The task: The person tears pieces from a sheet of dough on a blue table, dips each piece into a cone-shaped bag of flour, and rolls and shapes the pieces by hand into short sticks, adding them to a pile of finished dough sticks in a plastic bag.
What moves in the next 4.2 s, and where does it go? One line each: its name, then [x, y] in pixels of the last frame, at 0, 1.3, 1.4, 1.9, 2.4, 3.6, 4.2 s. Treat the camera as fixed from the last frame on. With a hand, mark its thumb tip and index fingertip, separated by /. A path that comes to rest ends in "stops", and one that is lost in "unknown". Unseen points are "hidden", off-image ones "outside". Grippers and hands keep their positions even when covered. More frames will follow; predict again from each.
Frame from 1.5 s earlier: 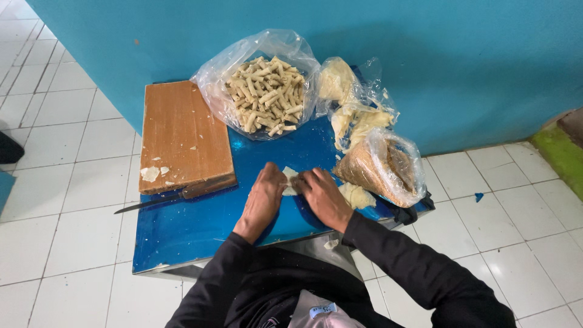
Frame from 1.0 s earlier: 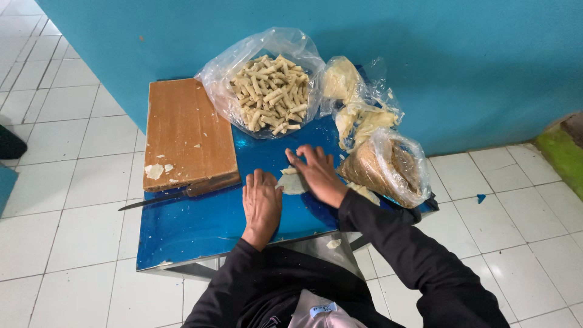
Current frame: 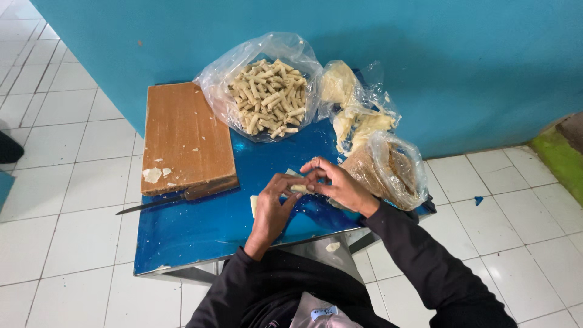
small rolled dough stick: [300, 188] [295, 84] hidden hidden hidden hidden hidden
thin dough wrapper piece: [292, 176] [292, 176] [292, 176] [292, 176] [297, 184] [301, 185] [296, 183]
left hand: [301, 196]/[304, 180] [280, 193]/[265, 181] [281, 192]/[270, 185] [282, 185]/[278, 182] [277, 188]/[273, 176] [286, 193]/[286, 177] [294, 199]/[289, 179]
right hand: [308, 188]/[303, 172] [294, 79]/[297, 76] [302, 78]/[304, 75] [403, 181]/[394, 182] [412, 180]/[400, 183] [315, 185]/[318, 176] [307, 193]/[299, 185]

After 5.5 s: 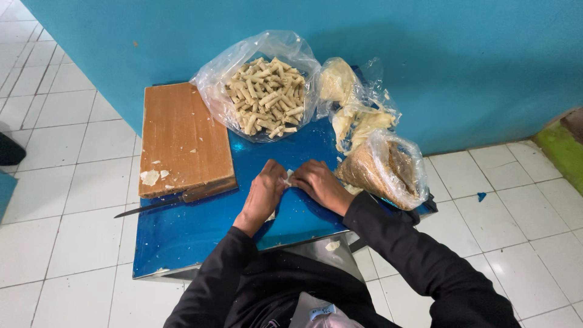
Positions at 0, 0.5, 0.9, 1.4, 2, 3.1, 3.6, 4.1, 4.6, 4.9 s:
thin dough wrapper piece: [288, 179] [288, 176] [289, 174] [287, 167] [261, 81] hidden hidden hidden hidden hidden
thin dough wrapper piece: [271, 215] [271, 215] [271, 215] [271, 215] [261, 199] [288, 195] stops
left hand: [284, 185]/[285, 177] [284, 182]/[285, 177] [282, 177]/[283, 174] [261, 206]/[247, 193] [259, 194]/[255, 190] [275, 197]/[274, 194] [273, 193]/[279, 185] [276, 203]/[282, 186] [281, 207]/[290, 188] [282, 208]/[288, 189]
right hand: [293, 184]/[294, 180] [292, 183]/[294, 177] [302, 182]/[296, 173] [300, 171]/[287, 155] [263, 84]/[262, 70] [289, 196]/[287, 185] [289, 192]/[293, 188] [287, 193]/[296, 187] [353, 137]/[343, 138] [351, 144]/[343, 146]

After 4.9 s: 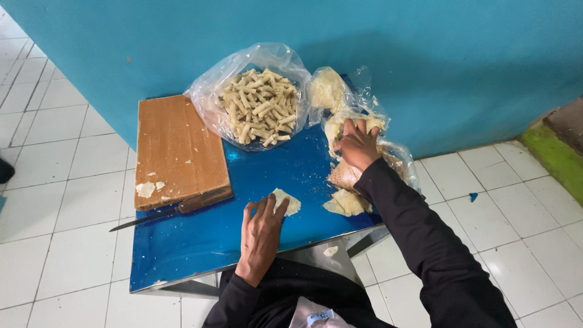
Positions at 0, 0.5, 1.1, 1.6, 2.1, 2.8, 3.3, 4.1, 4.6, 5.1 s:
left hand: [279, 215]/[285, 196] [278, 219]/[284, 202] [277, 223]/[283, 204] [271, 220]/[279, 203] [270, 212]/[261, 207] [272, 204]/[269, 196] [281, 219]/[277, 199] [284, 221]/[281, 200] [282, 215]/[281, 202] [277, 204]/[280, 203]
right hand: [344, 149]/[336, 152] [304, 193]/[287, 193] [296, 199]/[273, 189] [395, 162]/[379, 163] [406, 184]/[402, 188] [277, 204]/[279, 203] [318, 215]/[300, 204] [296, 206]/[289, 197] [290, 198]/[292, 198] [287, 210]/[286, 204]

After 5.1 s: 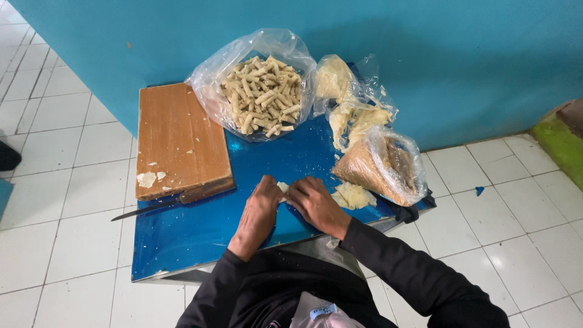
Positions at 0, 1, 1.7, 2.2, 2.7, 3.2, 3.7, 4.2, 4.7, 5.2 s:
thin dough wrapper piece: [282, 190] [282, 191] [280, 187] [276, 182] [276, 171] [266, 64] hidden hidden hidden hidden
left hand: [280, 196]/[283, 194] [279, 190]/[276, 187] [277, 193]/[278, 184] [266, 186]/[266, 176] [242, 210]/[240, 199] [249, 211]/[244, 200] [248, 214]/[242, 200] [272, 206]/[267, 190] [272, 208]/[268, 194] [274, 207]/[270, 195]
right hand: [290, 202]/[289, 196] [286, 198]/[289, 192] [292, 190]/[289, 182] [292, 186]/[280, 175] [288, 176]/[282, 168] [265, 59]/[261, 59] [335, 136]/[326, 136] [349, 92]/[342, 91] [325, 71]/[325, 75] [349, 69]/[344, 62]

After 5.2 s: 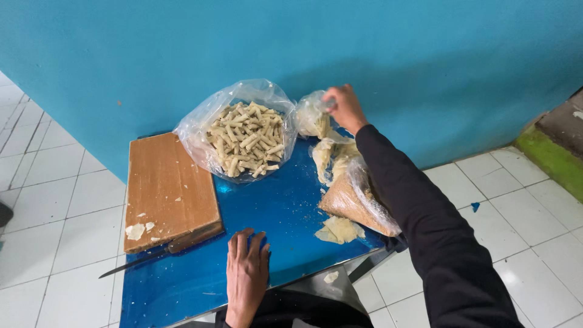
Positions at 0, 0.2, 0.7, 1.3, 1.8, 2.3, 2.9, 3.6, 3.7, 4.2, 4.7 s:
triangular stack of dough wrappers: hidden hidden hidden hidden hidden hidden [354, 105] [343, 131] [346, 128] [279, 204] [258, 243]
left hand: [267, 246]/[262, 233] [267, 246]/[262, 234] [267, 247]/[262, 234] [270, 248]/[266, 236] [270, 250]/[266, 237] [283, 197]/[285, 181] [302, 129]/[307, 125] [312, 150]/[312, 134] [311, 152]/[312, 134] [256, 213]/[266, 196] [235, 245]/[259, 221]
right hand: [329, 105]/[324, 99] [335, 112]/[321, 110] [325, 109]/[306, 81] [320, 105]/[303, 83] [333, 97]/[315, 80] [333, 111]/[322, 84] [355, 98]/[337, 77] [336, 123]/[325, 130] [337, 119]/[330, 124] [291, 195]/[275, 175] [272, 232]/[261, 216]

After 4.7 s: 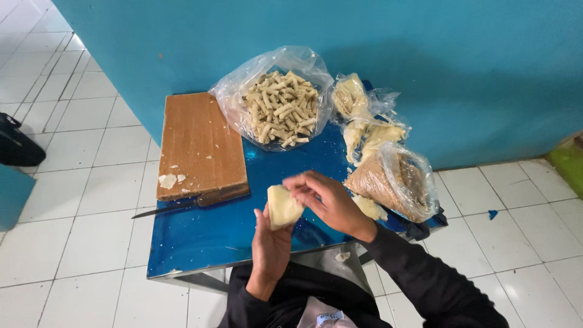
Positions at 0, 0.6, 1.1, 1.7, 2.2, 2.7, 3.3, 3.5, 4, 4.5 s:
triangular stack of dough wrappers: [283, 206] [282, 214] [274, 216] [245, 222] [230, 225] stops
thin translucent torn dough wrapper: hidden [293, 215] [292, 196] stops
left hand: [255, 209]/[279, 190] [283, 221]/[280, 206] [273, 214]/[273, 205] [245, 216]/[235, 209] [235, 220]/[216, 208] [286, 216]/[279, 197] [287, 210]/[276, 205] [287, 211]/[275, 206] [288, 210]/[274, 204] [284, 208]/[274, 203]
right hand: [293, 201]/[284, 184] [294, 210]/[294, 208] [309, 192]/[306, 192] [296, 215]/[288, 209] [363, 148]/[362, 152] [360, 145]/[366, 146] [340, 174]/[322, 180] [307, 200]/[293, 195] [315, 197]/[290, 180] [419, 180]/[406, 182]

